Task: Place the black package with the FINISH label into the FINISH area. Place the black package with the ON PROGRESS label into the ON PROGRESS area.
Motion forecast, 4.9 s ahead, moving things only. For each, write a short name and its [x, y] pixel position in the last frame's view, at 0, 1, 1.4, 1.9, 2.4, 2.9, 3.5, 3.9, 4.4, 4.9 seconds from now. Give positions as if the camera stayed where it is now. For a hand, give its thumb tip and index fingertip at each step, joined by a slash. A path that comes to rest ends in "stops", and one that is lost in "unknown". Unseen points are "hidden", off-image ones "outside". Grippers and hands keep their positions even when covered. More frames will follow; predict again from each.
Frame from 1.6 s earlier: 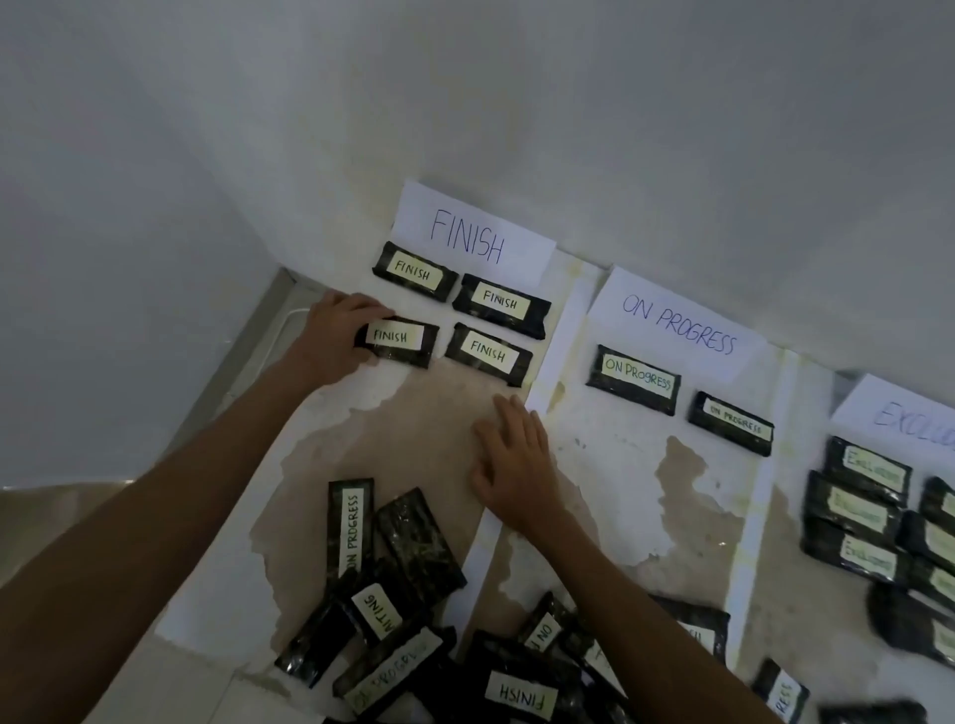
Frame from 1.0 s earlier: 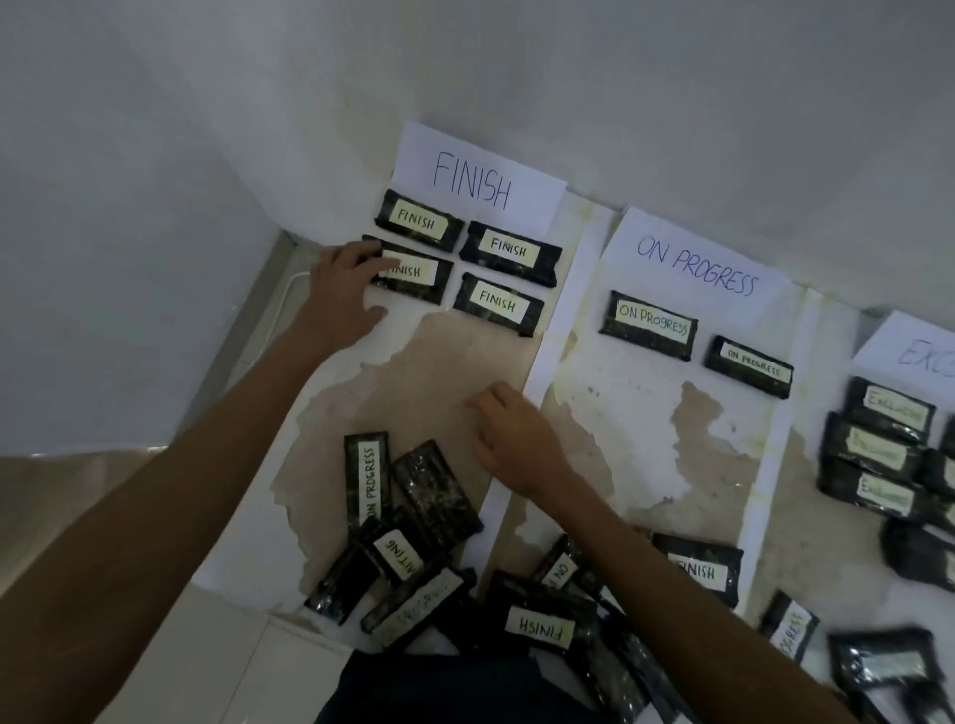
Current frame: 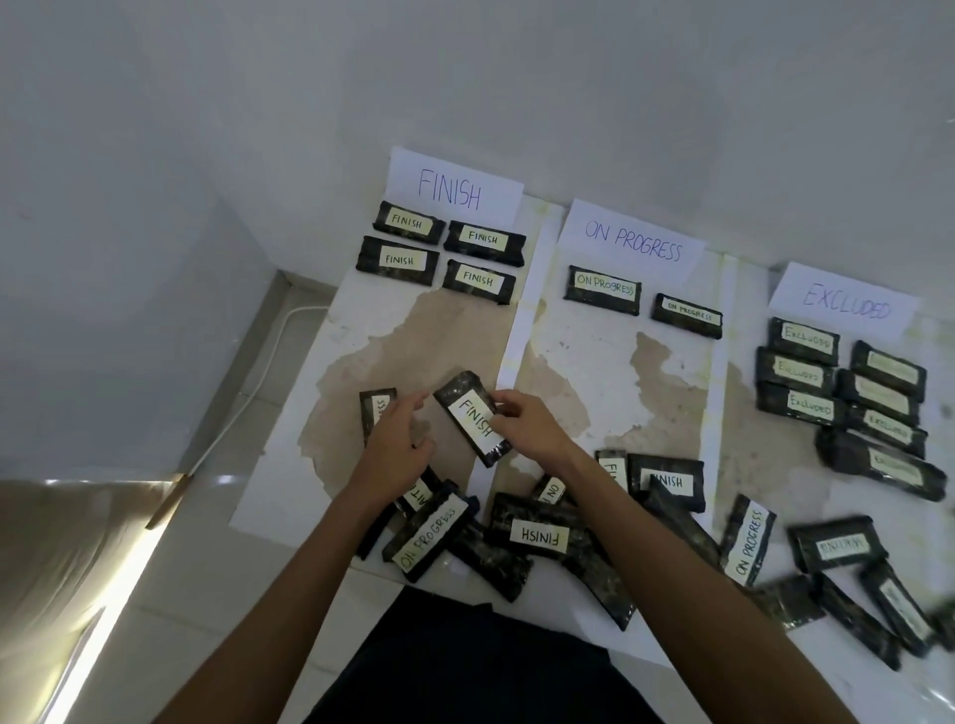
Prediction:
black package labeled FINISH: [475, 418] [459, 327] [468, 328] stops
black package labeled ON PROGRESS: [380, 422] [380, 422] [382, 422] [515, 373] [592, 337] [595, 313] stops
black package labeled FINISH: [666, 482] [666, 482] [666, 482] [666, 482] [666, 482] [666, 482] [659, 482] [660, 436] [460, 324] [372, 310]
left hand: [434, 433]/[430, 387] [375, 370]/[377, 346] [404, 434]/[369, 403] [512, 401]/[520, 352] [581, 342]/[603, 320] [583, 327]/[603, 306] [583, 417]/[587, 402] [526, 402]/[538, 378] [398, 381]/[391, 338] [352, 379]/[339, 342]
right hand: [492, 420]/[481, 399] [467, 349]/[461, 306] [491, 397]/[484, 357] [570, 398]/[567, 364] [638, 393]/[634, 366] [643, 396]/[636, 372] [698, 505]/[655, 450] [667, 475]/[658, 416] [471, 362]/[471, 311] [388, 336]/[382, 298]

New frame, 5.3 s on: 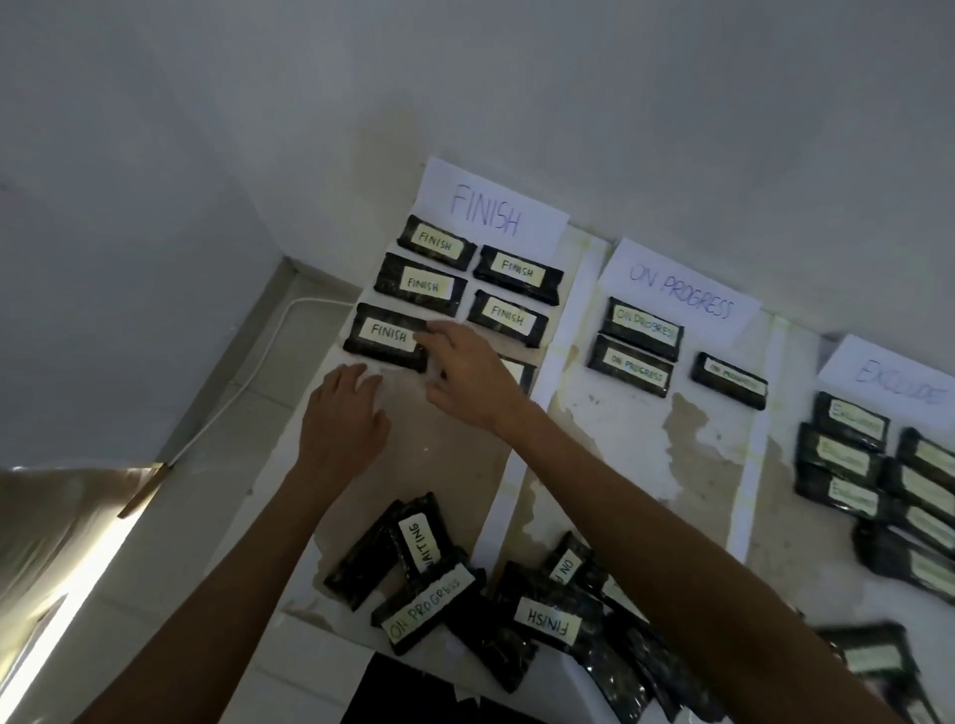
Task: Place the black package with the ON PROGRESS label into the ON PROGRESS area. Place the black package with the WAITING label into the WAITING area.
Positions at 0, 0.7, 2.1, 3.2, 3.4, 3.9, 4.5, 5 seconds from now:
black package labeled WAITING: hidden [686, 575] [820, 607] outside outside outside stops
left hand: [377, 424]/[371, 390] [542, 523]/[550, 491] [782, 567]/[784, 551] outside outside outside outside outside
right hand: [433, 386]/[424, 340] [673, 580]/[680, 538] [811, 625]/[807, 576] outside outside outside outside outside

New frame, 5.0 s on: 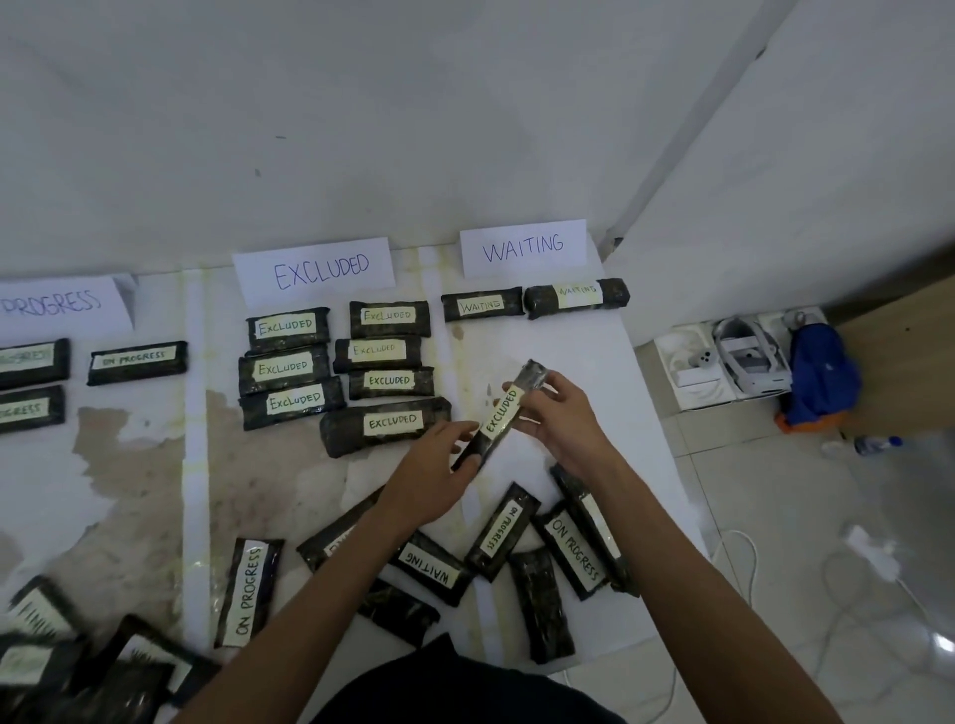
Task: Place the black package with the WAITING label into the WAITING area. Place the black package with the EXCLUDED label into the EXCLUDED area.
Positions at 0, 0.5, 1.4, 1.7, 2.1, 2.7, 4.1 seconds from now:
slim black package labeled EXCLUDED: [500, 417] [356, 465] [404, 470] [398, 465] stops
black package labeled WAITING: [343, 534] [343, 534] [343, 534] [343, 534] [322, 552] [350, 509] [593, 342]
left hand: [477, 453]/[478, 420] [329, 496]/[334, 456] [383, 488]/[391, 460] [360, 496]/[369, 472] [302, 551]/[307, 518] [335, 521]/[338, 497] [530, 365]/[530, 330]
right hand: [514, 389]/[514, 380] [396, 434]/[401, 409] [448, 494]/[457, 469] [417, 518]/[407, 492] [377, 529]/[341, 510] [351, 520]/[355, 503] [619, 349]/[609, 325]

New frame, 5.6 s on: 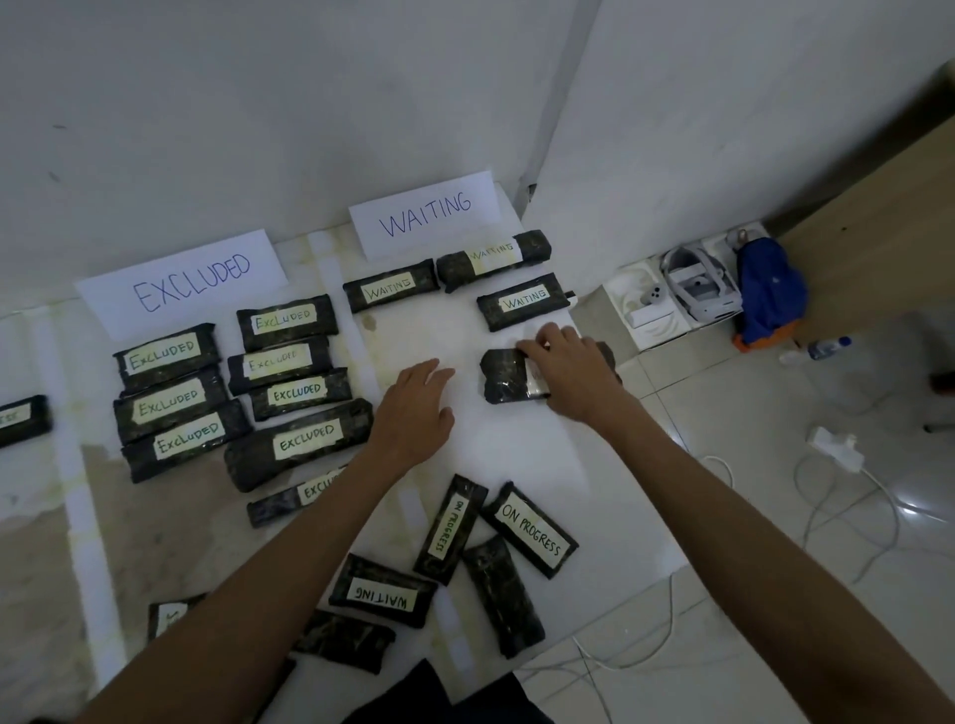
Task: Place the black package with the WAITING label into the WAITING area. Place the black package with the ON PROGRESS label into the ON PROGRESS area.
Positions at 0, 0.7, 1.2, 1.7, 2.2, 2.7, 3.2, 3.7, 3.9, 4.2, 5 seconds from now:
large black package labeled WAITING: [545, 370] [540, 351] stops
black package labeled ON PROGRESS: [530, 528] [530, 528] [522, 522] [462, 515] [212, 569] [35, 549] outside outside stops
left hand: [444, 406]/[447, 363] [440, 426]/[444, 382] [424, 533]/[430, 484] [374, 554]/[374, 498] [126, 671]/[114, 609] outside outside outside outside outside outside
right hand: [545, 393]/[524, 340] [545, 384]/[512, 335] [516, 553]/[517, 488] [466, 553]/[452, 487] [220, 616]/[187, 562] [40, 587]/outside outside outside outside outside outside

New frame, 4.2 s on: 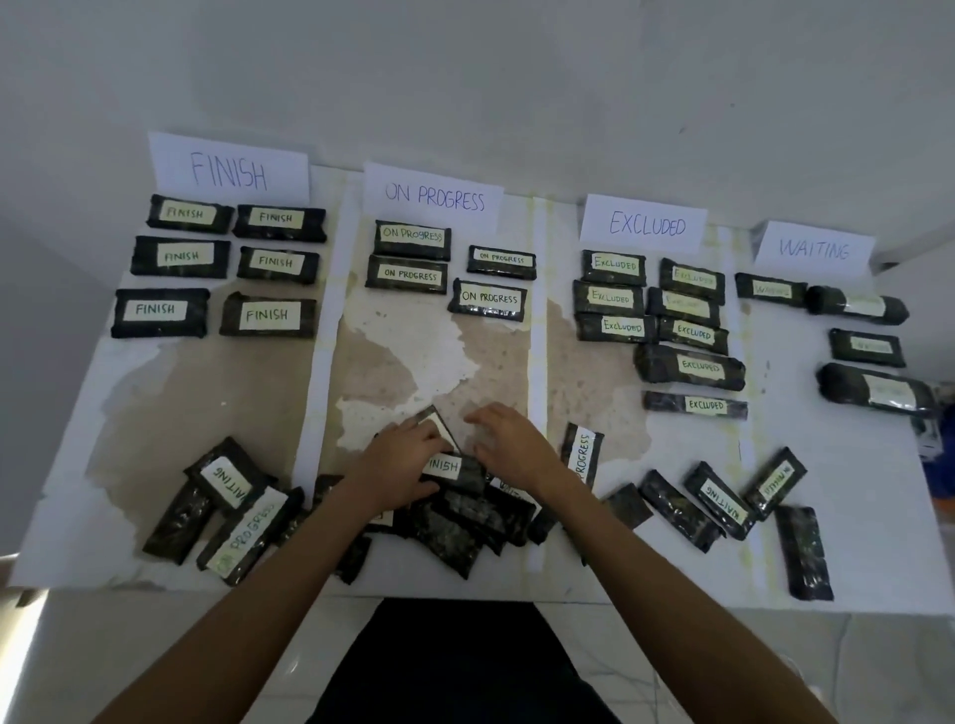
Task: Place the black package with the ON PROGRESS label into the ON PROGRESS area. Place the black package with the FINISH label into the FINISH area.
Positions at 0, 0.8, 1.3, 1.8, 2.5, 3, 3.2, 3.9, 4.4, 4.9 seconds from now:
black package labeled FINISH: [442, 467] [255, 365] [265, 359] stops
small black package labeled FINISH: [437, 430] [431, 433] [436, 428] [264, 363] [144, 357] [153, 354] [153, 354] [153, 354] [153, 354] hidden
black package labeled WAITING: [228, 478] [228, 478] [228, 478] [228, 478] [228, 478] [226, 481] [223, 464] [301, 448] [469, 431] [699, 414]
left hand: [437, 483]/[448, 446] [250, 388]/[250, 348] [256, 379]/[264, 341] [161, 428]/[149, 386] [122, 450]/[105, 407] [174, 511]/[168, 475] [206, 529]/[196, 486] [286, 492]/[273, 427] [425, 455]/[414, 384] [639, 412]/[635, 366]
right hand: [476, 445]/[468, 419] [408, 419]/[407, 396] [425, 438]/[436, 400] [255, 381]/[254, 338] [151, 371]/[139, 349] [228, 480]/[219, 446] [220, 449]/[221, 431] [315, 466]/[333, 389] [494, 463]/[482, 405] [717, 453]/[714, 395]

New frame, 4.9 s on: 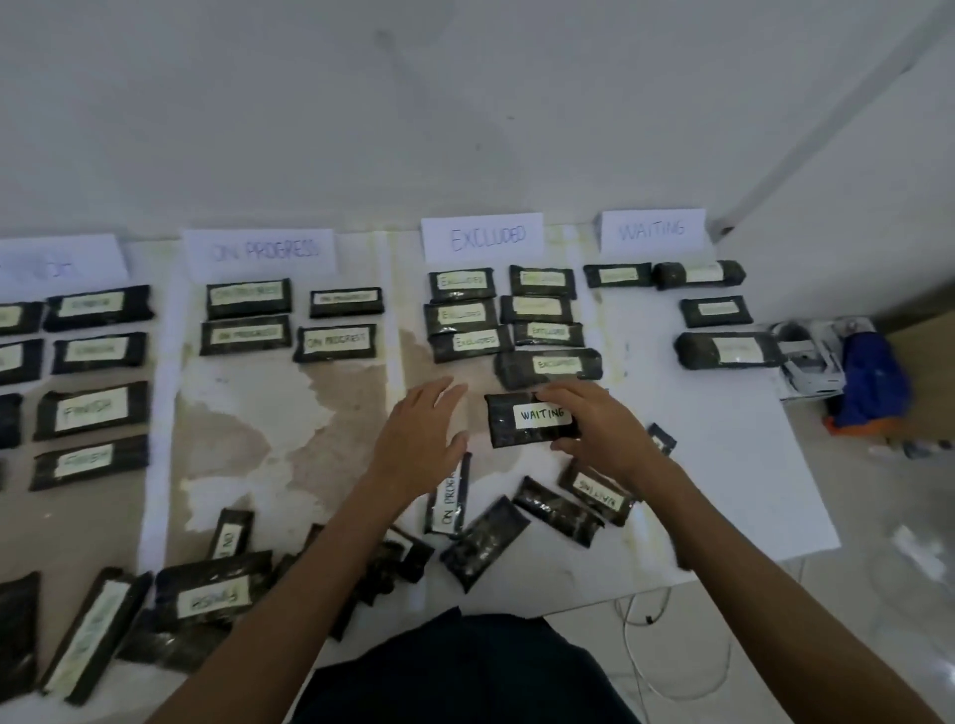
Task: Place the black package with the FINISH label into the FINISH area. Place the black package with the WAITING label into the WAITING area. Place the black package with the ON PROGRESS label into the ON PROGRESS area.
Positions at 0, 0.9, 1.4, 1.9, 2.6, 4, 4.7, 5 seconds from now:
black package labeled WAITING: [533, 417] [639, 312] stops
black package labeled ON PROGRESS: [655, 443] [655, 443] [655, 443] [630, 451] [507, 427] [354, 392] stops
black package labeled ON PROGRESS: [449, 496] [449, 496] [449, 496] [449, 496] [449, 496] [449, 496] [397, 466] [272, 422]
left hand: [463, 431]/[459, 385] [599, 340]/[602, 309] [596, 364]/[598, 339] [575, 440]/[574, 416] [452, 447]/[447, 405] [374, 489]/[379, 465] [394, 496]/[381, 447] [253, 450]/[262, 403]
right hand: [557, 451]/[542, 395] [659, 330]/[646, 299] [659, 374]/[642, 343] [612, 448]/[638, 422] [505, 446]/[500, 407] [472, 458]/[450, 443] [450, 452]/[436, 430] [381, 459]/[365, 438]

